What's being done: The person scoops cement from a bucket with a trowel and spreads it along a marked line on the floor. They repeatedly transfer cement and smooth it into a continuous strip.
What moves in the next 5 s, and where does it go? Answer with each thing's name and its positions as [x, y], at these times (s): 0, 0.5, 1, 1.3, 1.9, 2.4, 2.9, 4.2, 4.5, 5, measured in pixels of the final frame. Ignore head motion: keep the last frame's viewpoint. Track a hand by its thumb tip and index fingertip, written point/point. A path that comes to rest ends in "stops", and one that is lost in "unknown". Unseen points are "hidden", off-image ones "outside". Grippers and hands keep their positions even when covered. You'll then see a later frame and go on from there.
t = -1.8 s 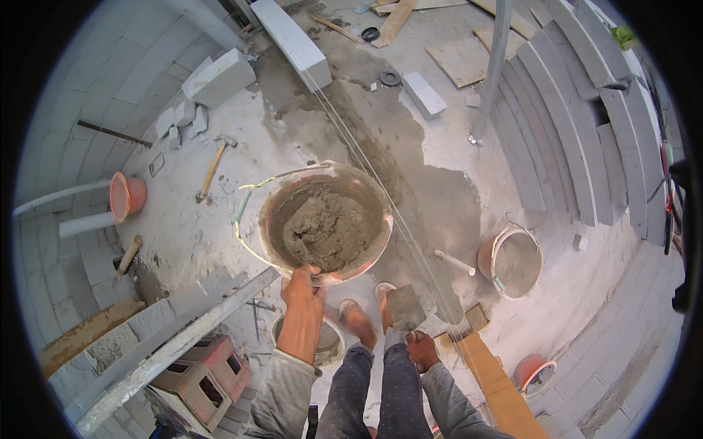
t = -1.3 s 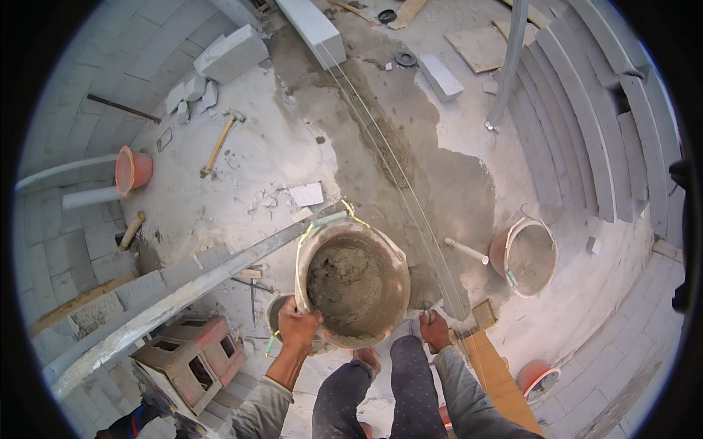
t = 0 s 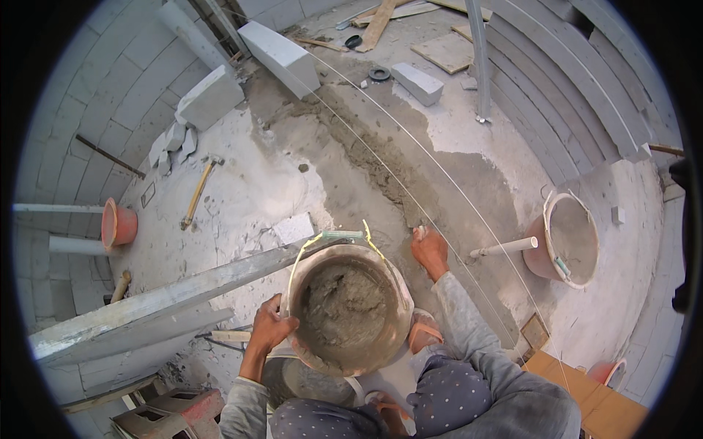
pink cement bucket with yellow-green handle: [348, 311] [347, 309] [349, 308] [349, 309] [347, 309] [346, 309] [345, 310] [356, 314] [365, 312] [353, 311]
metal trowel: [416, 212] [407, 192] [404, 192] [377, 193] [423, 217] [427, 209] [410, 205] [390, 281] [385, 318] [375, 327]
left hand: [294, 322]/[294, 306] [301, 323]/[297, 306] [303, 321]/[296, 304] [303, 321]/[296, 304] [301, 323]/[294, 305] [301, 322]/[296, 306] [302, 322]/[296, 307] [315, 316]/[312, 313] [330, 304]/[326, 302] [305, 308]/[305, 312]
right hand: [415, 229]/[421, 231] [397, 215]/[408, 217] [404, 218]/[411, 220] [389, 215]/[397, 216] [421, 232]/[423, 242] [423, 228]/[423, 239] [409, 217]/[410, 227] [425, 310]/[430, 300] [413, 339]/[417, 332] [413, 339]/[409, 347]

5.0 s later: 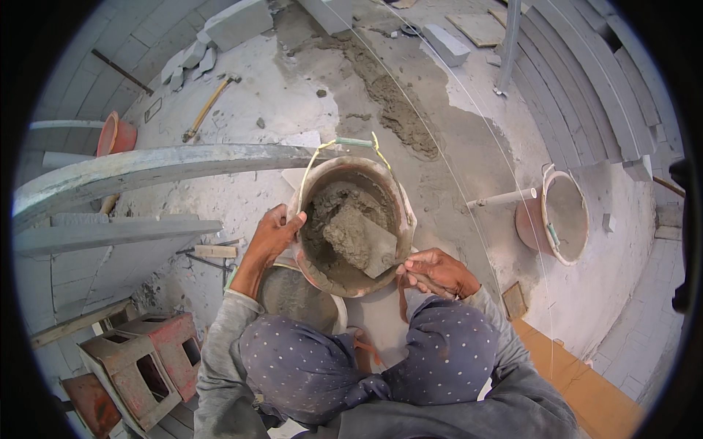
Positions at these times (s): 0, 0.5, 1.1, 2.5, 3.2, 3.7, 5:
metal trowel: [371, 245] [434, 202] [444, 193] [442, 191] [448, 232] [449, 222] [458, 218]
left hand: [304, 214]/[302, 221] [294, 216]/[294, 221] [292, 218]/[291, 222] stops
right hand: [408, 262]/[401, 273] [442, 231]/[437, 233] [432, 213]/[434, 217] [434, 203]/[431, 213] [440, 251]/[439, 259] [440, 240]/[439, 248] [445, 241]/[451, 243]

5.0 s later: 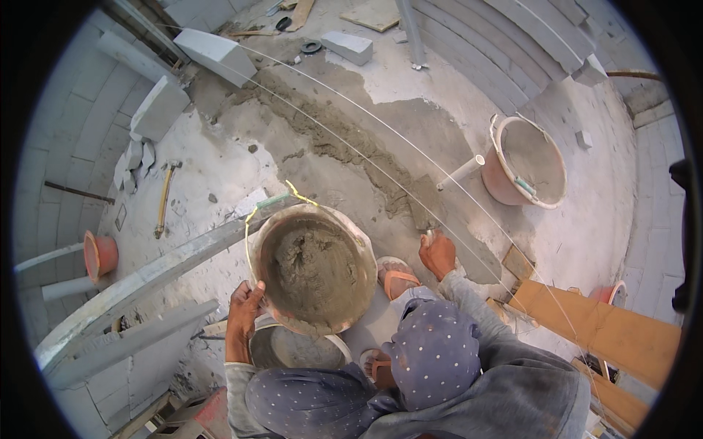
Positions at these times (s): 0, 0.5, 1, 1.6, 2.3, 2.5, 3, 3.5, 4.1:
metal trowel: [424, 211] [430, 206] [428, 212] [388, 204] [436, 239] [447, 240] [405, 247] [403, 275] [409, 270]
left hand: [262, 283]/[265, 284] [262, 282]/[265, 284] [261, 282]/[266, 284] [260, 282]/[265, 284] [260, 285]/[263, 288] [260, 284]/[264, 284] [267, 278]/[269, 283] [260, 267]/[264, 283] [266, 256]/[269, 267]
right hand: [420, 239]/[428, 238] [426, 243]/[435, 239] [428, 248]/[435, 240] [395, 225]/[403, 231] [442, 257]/[442, 267] [455, 262]/[453, 271] [426, 272]/[432, 276] [431, 288]/[442, 290] [435, 296]/[434, 282]

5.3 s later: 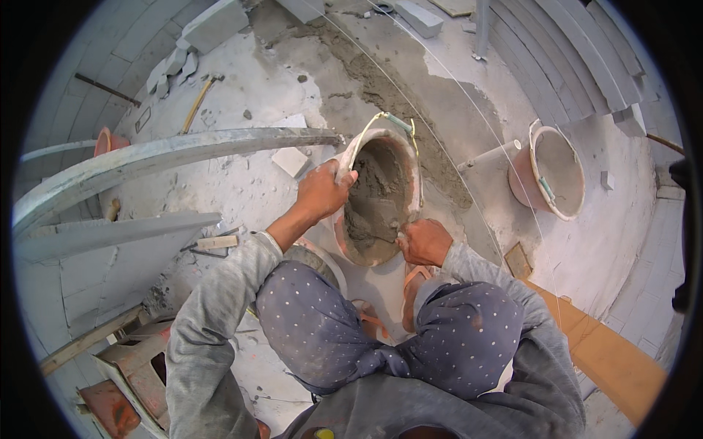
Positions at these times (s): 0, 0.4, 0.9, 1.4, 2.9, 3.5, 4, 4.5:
pink cement bucket with yellow-green handle: [377, 198] [373, 192] [370, 195] [372, 196] [332, 197] [327, 197] [329, 197] [323, 198]
metal trowel: [383, 217] [380, 221] [414, 191] [358, 210] [442, 207] [465, 254] [467, 261] [411, 232]
left hand: [355, 175]/[339, 179] [343, 170]/[328, 178] [338, 175]/[323, 187] [341, 179]/[326, 187] [278, 185]/[275, 197] [273, 189]/[271, 194] [276, 186]/[274, 196] [271, 189]/[261, 191]
right hand: [403, 241]/[410, 236] [409, 242]/[406, 251] [431, 233]/[437, 224] [380, 234]/[386, 226] [439, 226]/[440, 234] [457, 263]/[447, 272] [453, 276]/[452, 285] [462, 218]/[469, 215]

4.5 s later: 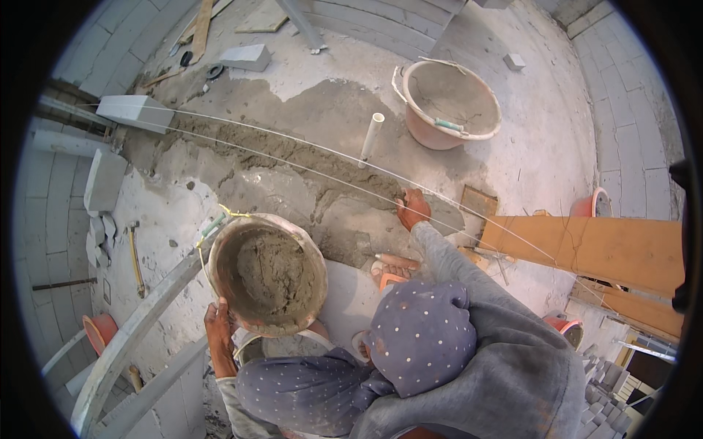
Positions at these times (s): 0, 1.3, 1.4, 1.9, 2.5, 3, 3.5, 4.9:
pink cement bucket with yellow-green handle: [268, 274] [268, 275] [268, 275] [268, 275] [267, 275] [267, 275] [270, 275] [283, 261]
metal trowel: [360, 249] [360, 249] [360, 249] [354, 249] [395, 208] [423, 229] [362, 200] [393, 239]
left hand: [222, 299]/[221, 301] [222, 301]/[227, 303] [222, 300]/[227, 302] [222, 300]/[228, 305] [220, 299]/[226, 307] [221, 299]/[227, 306] [225, 299]/[230, 302] [239, 273]/[244, 280]
right hand: [397, 204]/[402, 196] [383, 193]/[386, 186] [383, 191]/[386, 186] [376, 261]/[385, 249] [403, 234]/[414, 232] [421, 253]/[431, 256] [371, 233]/[382, 230] [429, 269]/[422, 258]

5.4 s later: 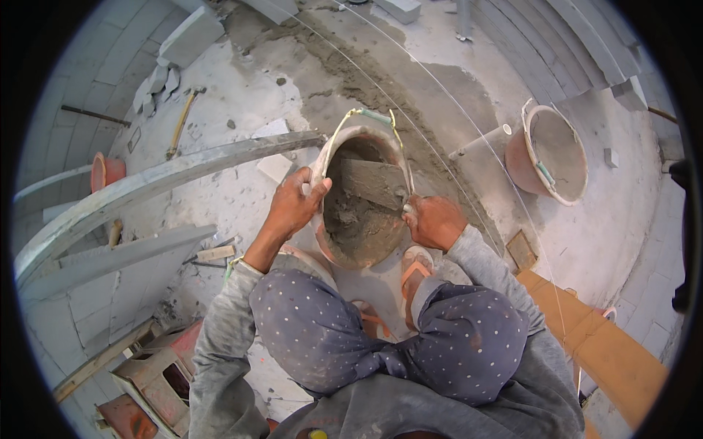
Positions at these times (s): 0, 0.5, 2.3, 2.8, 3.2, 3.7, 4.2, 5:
pink cement bucket with yellow-green handle: [362, 198] [361, 196] [344, 197] [349, 196] [349, 196] [356, 197] [351, 198] [341, 197]
metal trowel: [379, 187] [349, 209] [475, 256] [441, 213] [448, 242] [374, 185] [349, 193] [360, 192]
left hand: [330, 182]/[323, 189] [326, 179]/[320, 185] [294, 177]/[280, 194] [302, 178]/[292, 190] [306, 179]/[295, 191] [324, 180]/[312, 188] [316, 185]/[307, 193] [294, 191]/[289, 203]
right hand: [407, 220]/[413, 211] [375, 228]/[383, 226] [462, 267]/[457, 274] [437, 230]/[429, 239] [445, 268]/[448, 277] [394, 215]/[404, 211] [369, 215]/[381, 211] [390, 214]/[398, 226]

